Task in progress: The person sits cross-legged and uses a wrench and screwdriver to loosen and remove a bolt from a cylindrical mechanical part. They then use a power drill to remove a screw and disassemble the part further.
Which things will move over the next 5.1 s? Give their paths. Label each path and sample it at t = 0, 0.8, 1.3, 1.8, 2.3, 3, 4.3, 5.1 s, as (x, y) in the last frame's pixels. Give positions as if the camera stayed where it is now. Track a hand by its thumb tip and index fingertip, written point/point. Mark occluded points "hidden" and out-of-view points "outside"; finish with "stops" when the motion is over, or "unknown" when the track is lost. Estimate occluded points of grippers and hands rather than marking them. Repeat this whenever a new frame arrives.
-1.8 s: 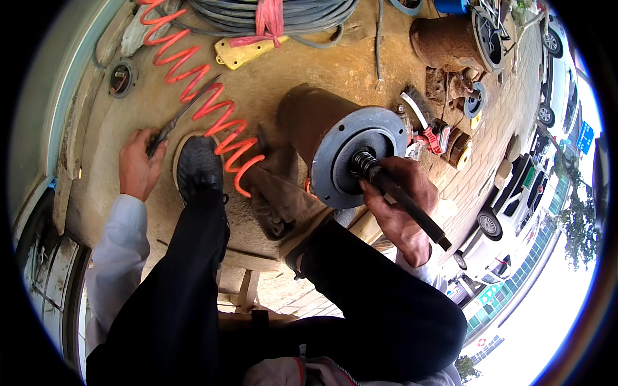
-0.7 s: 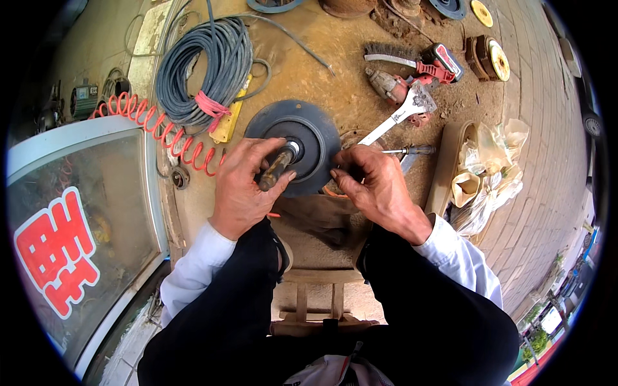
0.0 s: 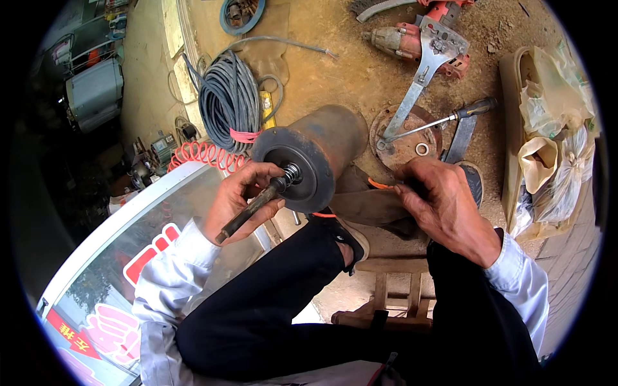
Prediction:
rusty cylindrical motor with flange and shaft: (309, 156) (308, 156) (307, 158) (306, 158) (306, 157) (301, 159) (278, 171) (287, 171)
left hand: (278, 206)/(279, 176) (280, 193)/(276, 173) (285, 191)/(281, 170) (283, 192)/(286, 169) (287, 191)/(286, 167) (281, 197)/(277, 173) (234, 207)/(280, 165) (280, 195)/(272, 181)
right hand: (405, 192)/(410, 184) (415, 193)/(418, 182) (370, 242)/(345, 199) (326, 235)/(304, 187) (322, 226)/(300, 177) (323, 210)/(309, 185) (277, 200)/(309, 159) (313, 182)/(311, 167)

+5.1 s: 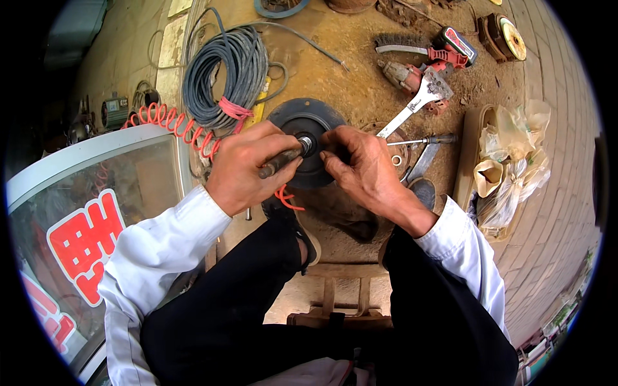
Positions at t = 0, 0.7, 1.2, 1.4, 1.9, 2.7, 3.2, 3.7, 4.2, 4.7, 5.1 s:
left hand: (293, 162)/(295, 145) (276, 166)/(284, 133) (297, 195)/(300, 145) (295, 211)/(298, 141) (272, 173)/(294, 147) (275, 157)/(297, 148) (272, 163)/(297, 146) (272, 164)/(299, 145) stops
right hand: (329, 157)/(328, 145) (312, 164)/(315, 141) (303, 168)/(309, 142) (302, 169)/(310, 143) (282, 188)/(300, 143) (282, 166)/(302, 145) (277, 175)/(303, 147) (284, 176)/(313, 141) (282, 179)/(312, 143) (277, 184)/(309, 146) (278, 196)/(307, 147)

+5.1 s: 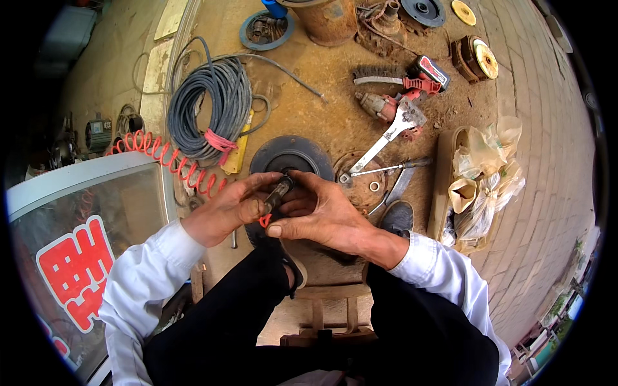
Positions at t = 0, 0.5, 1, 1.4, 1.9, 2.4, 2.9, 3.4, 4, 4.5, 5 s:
left hand: (262, 203)/(281, 178) (257, 203)/(282, 175) (255, 200)/(281, 174) (255, 199)/(277, 174) (251, 201)/(277, 175) (277, 212)/(278, 171) (280, 194)/(285, 175) (274, 197)/(276, 181) (268, 202)/(273, 181) (266, 203)/(275, 179) (271, 195)/(284, 174)
right hand: (270, 228)/(291, 179) (265, 216)/(283, 179) (264, 213)/(287, 178) (264, 215)/(287, 175) (262, 216)/(289, 177) (306, 197)/(303, 181) (332, 193)/(326, 185) (364, 199)/(360, 192) (366, 205)/(364, 197) (362, 206)/(360, 197) (339, 222)/(333, 195)

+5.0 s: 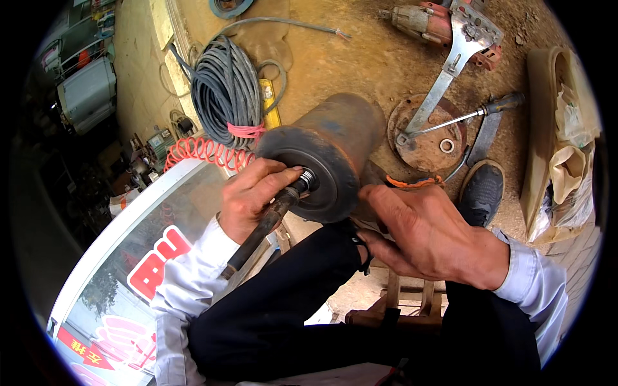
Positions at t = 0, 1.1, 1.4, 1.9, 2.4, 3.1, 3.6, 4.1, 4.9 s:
left hand: (294, 194)/(299, 169) (297, 195)/(296, 170) (298, 195)/(297, 171) (299, 198)/(297, 172) (301, 201)/(297, 175) (300, 209)/(297, 176) (300, 204)/(297, 177) (299, 206)/(297, 176) (301, 201)/(296, 176)
right hand: (373, 232)/(362, 195) (347, 266)/(320, 194) (344, 263)/(318, 193) (334, 254)/(308, 188) (346, 273)/(322, 219) (337, 253)/(308, 194) (351, 265)/(329, 215) (339, 260)/(308, 193) (354, 267)/(324, 225)

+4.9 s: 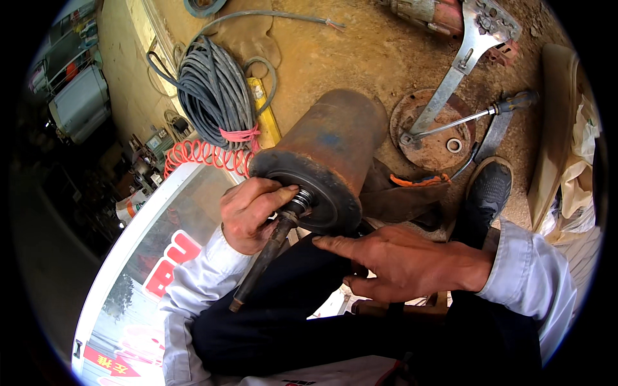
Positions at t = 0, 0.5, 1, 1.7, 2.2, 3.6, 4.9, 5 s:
rusty cylindrical motor with flange and shaft: (318, 164) (318, 166) (315, 178) (302, 195) (301, 198) (286, 236) stops
brown rag: (401, 203) (401, 203) (401, 203) (401, 203) (401, 203) (401, 203) (387, 194) (381, 193)
left hand: (302, 212)/(295, 189) (303, 209)/(295, 186) (304, 204)/(299, 182) (309, 205)/(298, 183) (305, 209)/(292, 192) outside (275, 343)/(246, 336) (278, 345)/(250, 338)
right hand: (358, 279)/(327, 235) (362, 265)/(365, 252) (372, 240)/(372, 232) (408, 210)/(414, 193) (406, 205)/(414, 190) unknown

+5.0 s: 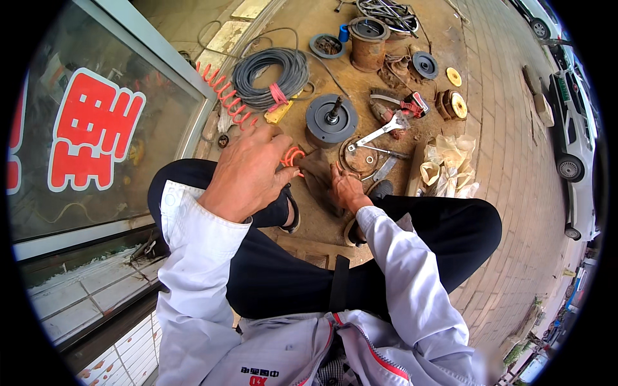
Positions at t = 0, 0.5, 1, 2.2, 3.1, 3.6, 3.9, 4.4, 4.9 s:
short metal tube: hidden hidden hidden (155, 242) (155, 242) (140, 244) (152, 237) (192, 242) (185, 246)
left hand: (290, 174)/(288, 139) (299, 181)/(298, 153) (306, 176)/(314, 137) (154, 260)/(152, 258) (141, 244)/(146, 246) (138, 240)/(139, 241) (146, 247)/(148, 247) (184, 249)/(187, 250) (183, 261)/(185, 256)
right hand: (334, 188)/(334, 164) (330, 181)/(329, 174) (334, 170)/(325, 164) (350, 203)/(347, 196) (351, 204)/(348, 197) stops

